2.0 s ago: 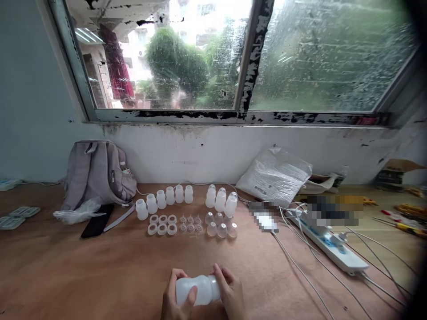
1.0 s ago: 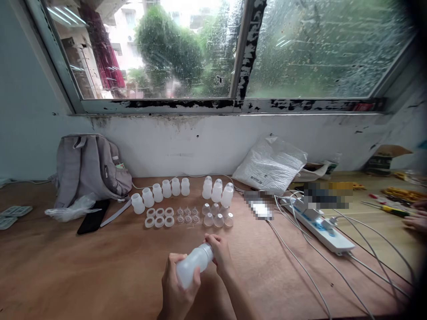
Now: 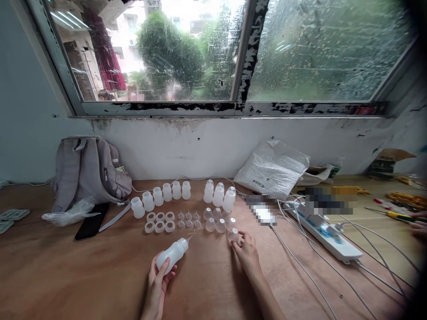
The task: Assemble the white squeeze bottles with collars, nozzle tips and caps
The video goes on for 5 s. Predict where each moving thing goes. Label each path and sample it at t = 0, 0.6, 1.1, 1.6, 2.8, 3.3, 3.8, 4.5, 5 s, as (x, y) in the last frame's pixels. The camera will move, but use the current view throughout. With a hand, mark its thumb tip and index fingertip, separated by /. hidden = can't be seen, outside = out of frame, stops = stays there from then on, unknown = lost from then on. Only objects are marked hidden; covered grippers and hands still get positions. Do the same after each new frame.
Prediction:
white squeeze bottle: (169, 258) (172, 260) (183, 255) (195, 245) (179, 241) (180, 237) (181, 237) (181, 237) (174, 222)
white screw collar: (183, 245) (188, 250) (197, 246) (210, 242) (195, 238) (197, 235) (197, 234) (199, 234) (195, 245)
clear nozzle tip: (189, 240) (194, 246) (203, 242) hidden (202, 237) (203, 234) (203, 233) (205, 233) (198, 244)
left hand: (169, 259)/(166, 252) (161, 259)/(165, 251) (172, 252)/(178, 253) (193, 235)/(189, 246) (175, 238)/(175, 239) (175, 231)/(177, 236) (174, 230)/(176, 237) (175, 229)/(176, 236) (169, 226)/(169, 223)
right hand: (234, 240)/(238, 233) (226, 239)/(230, 234) (192, 238)/(195, 243) (207, 232)/(209, 242) (204, 231)/(206, 241) (205, 232)/(204, 233) (205, 234)/(205, 231) (208, 231)/(210, 227) (196, 241)/(195, 241)

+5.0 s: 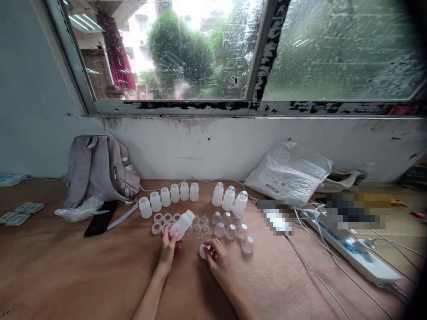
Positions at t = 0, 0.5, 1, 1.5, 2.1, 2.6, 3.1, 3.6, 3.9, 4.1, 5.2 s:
white squeeze bottle: (182, 225) (196, 229) (206, 195) stops
white screw collar: (204, 252) (205, 251) (205, 251) (205, 251) (204, 252) (201, 252) (196, 250) (154, 242) stops
clear nozzle tip: (207, 251) (205, 249) (205, 249) (205, 249) (204, 249) (203, 250) (206, 246) (192, 238) stops
left hand: (177, 229)/(176, 225) (190, 239)/(184, 225) (189, 239)/(187, 230) (190, 241)/(191, 233) (201, 261)/(202, 245) (202, 260)/(203, 248) (194, 256)/(194, 246) (155, 245)/(151, 239) (153, 245)/(150, 239) (153, 245)/(149, 238) (153, 246)/(145, 233)
right hand: (206, 248)/(204, 247) (209, 225)/(209, 224) (210, 193)/(206, 191) (208, 190)/(205, 189) (202, 233)/(202, 230) (199, 250)/(207, 254) (202, 245)/(210, 246) (193, 243)/(191, 231) (194, 238)/(192, 236) (193, 237)/(191, 236) (217, 187)/(217, 179)

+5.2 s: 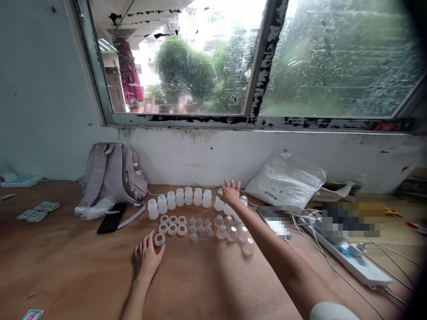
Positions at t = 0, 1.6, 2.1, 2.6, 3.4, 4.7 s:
white squeeze bottle: (219, 204) (183, 279) (174, 274) (199, 244) (194, 259) (185, 261)
clear dome cap: (221, 192) (245, 243) (233, 239) (235, 246) stops
white screw collar: (220, 196) (193, 270) (181, 266) (208, 236) (205, 243) (199, 244)
clear nozzle tip: hidden (202, 281) (187, 269) (212, 240) (209, 241) (205, 239)
left hand: (160, 244)/(154, 231) (192, 309)/(188, 290) (178, 295)/(176, 278) (203, 255)/(201, 241) (204, 265)/(204, 256) (195, 248)/(200, 258)
right hand: (219, 192)/(220, 185) (237, 240)/(235, 248) (235, 244)/(233, 240) (202, 236)/(205, 238) (199, 239)/(206, 245) (206, 233)/(207, 238)

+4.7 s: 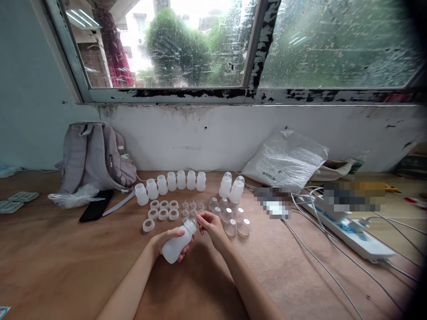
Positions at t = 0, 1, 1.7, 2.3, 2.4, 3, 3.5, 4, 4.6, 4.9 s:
white squeeze bottle: (175, 245) (176, 246) (174, 213) (199, 190) (207, 183) (209, 184) stops
white screw collar: (190, 228) (195, 222) (194, 231) (193, 231) (193, 231) (193, 234) (187, 226) (185, 230) (161, 225) (161, 225)
clear nozzle tip: (196, 221) (200, 216) (196, 227) (193, 228) (193, 228) (194, 232) (189, 223) (189, 228) (197, 221) (195, 221)
left hand: (184, 231)/(191, 242) (184, 231)/(194, 244) (177, 216)/(176, 205) (190, 225)/(184, 209) (192, 229)/(191, 218) (197, 238)/(196, 230) (190, 229)/(187, 221) (186, 232)/(188, 222) (165, 225)/(159, 219) (164, 225)/(153, 214)
right hand: (197, 215)/(198, 221) (204, 212)/(201, 212) (196, 221)/(196, 218) (202, 187)/(202, 188) (209, 180)/(209, 180) (211, 179)/(211, 178) (188, 224)/(189, 218) (189, 229)/(189, 232) (199, 222)/(197, 219) (198, 223)/(195, 219)

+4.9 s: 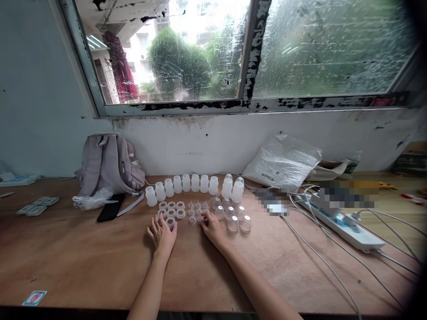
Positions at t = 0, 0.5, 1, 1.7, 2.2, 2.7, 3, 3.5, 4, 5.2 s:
white squeeze bottle: (227, 189) (227, 189) (227, 188) (223, 183) (192, 228) (197, 238) (198, 238) (184, 225) (188, 226) (188, 229)
clear dome cap: (229, 178) (229, 178) (229, 178) (228, 171) (208, 224) (214, 238) (217, 241) (230, 224) (222, 224) (222, 222)
white screw collar: (228, 181) (228, 181) (227, 179) (225, 175) (202, 226) (207, 238) (209, 239) (192, 218) (196, 220) (197, 220)
left hand: (173, 223)/(163, 213) (174, 222)/(163, 212) (181, 221)/(177, 211) (186, 224)/(184, 214) (192, 233)/(189, 219) (195, 241)/(196, 231) (197, 242)/(198, 231) (185, 230)/(183, 221) (187, 231)/(186, 222) (191, 233)/(189, 228)
right hand: (203, 221)/(200, 217) (204, 220)/(201, 217) (222, 185)/(220, 178) (225, 174)/(226, 168) (202, 223)/(206, 219) (205, 244)/(206, 234) (208, 247)/(208, 234) (228, 229)/(226, 217) (224, 226)/(222, 216) (191, 214)/(197, 221)

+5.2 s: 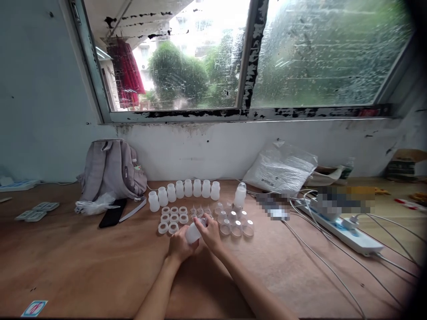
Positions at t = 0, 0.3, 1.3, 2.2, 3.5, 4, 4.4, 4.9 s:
white squeeze bottle: (192, 234) (197, 234) (195, 243) (196, 243) (194, 223) (226, 191) stops
white screw collar: (201, 225) (205, 224) (202, 225) (203, 224) (204, 237) (203, 236) (200, 238) (195, 230)
clear nozzle tip: (204, 221) (207, 220) (205, 217) (208, 217) (204, 234) (203, 233) (200, 236) (196, 227)
left hand: (196, 238)/(193, 233) (201, 244)/(199, 241) (199, 238)/(205, 244) (200, 238)/(205, 247) (196, 229)/(190, 219) (203, 239)/(201, 227) (203, 243)/(200, 235) (198, 235)/(196, 224)
right hand: (196, 219)/(201, 226) (198, 218)/(205, 226) (207, 213)/(208, 218) (210, 214)/(206, 211) (202, 220)/(201, 212) (227, 188)/(225, 188) (226, 188)/(225, 188) (218, 192)/(218, 188)

